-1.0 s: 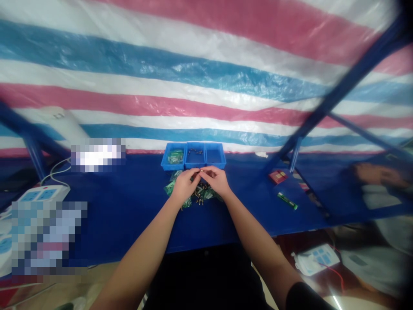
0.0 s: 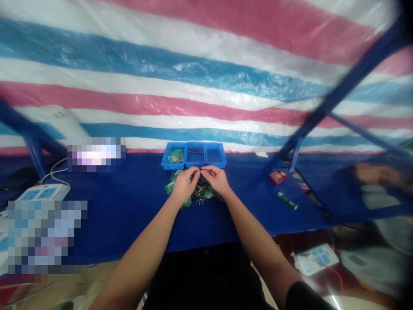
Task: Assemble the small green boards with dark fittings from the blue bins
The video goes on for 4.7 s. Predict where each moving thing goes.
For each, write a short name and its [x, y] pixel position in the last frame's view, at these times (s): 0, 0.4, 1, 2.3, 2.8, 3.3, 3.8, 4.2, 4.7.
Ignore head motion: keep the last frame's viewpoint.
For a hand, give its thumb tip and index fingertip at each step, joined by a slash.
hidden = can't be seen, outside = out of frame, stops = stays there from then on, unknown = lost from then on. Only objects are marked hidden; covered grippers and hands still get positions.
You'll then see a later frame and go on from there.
right hand: [203, 173]/[201, 170] [203, 174]/[201, 169] [207, 167]/[208, 159] [207, 172]/[203, 172] stops

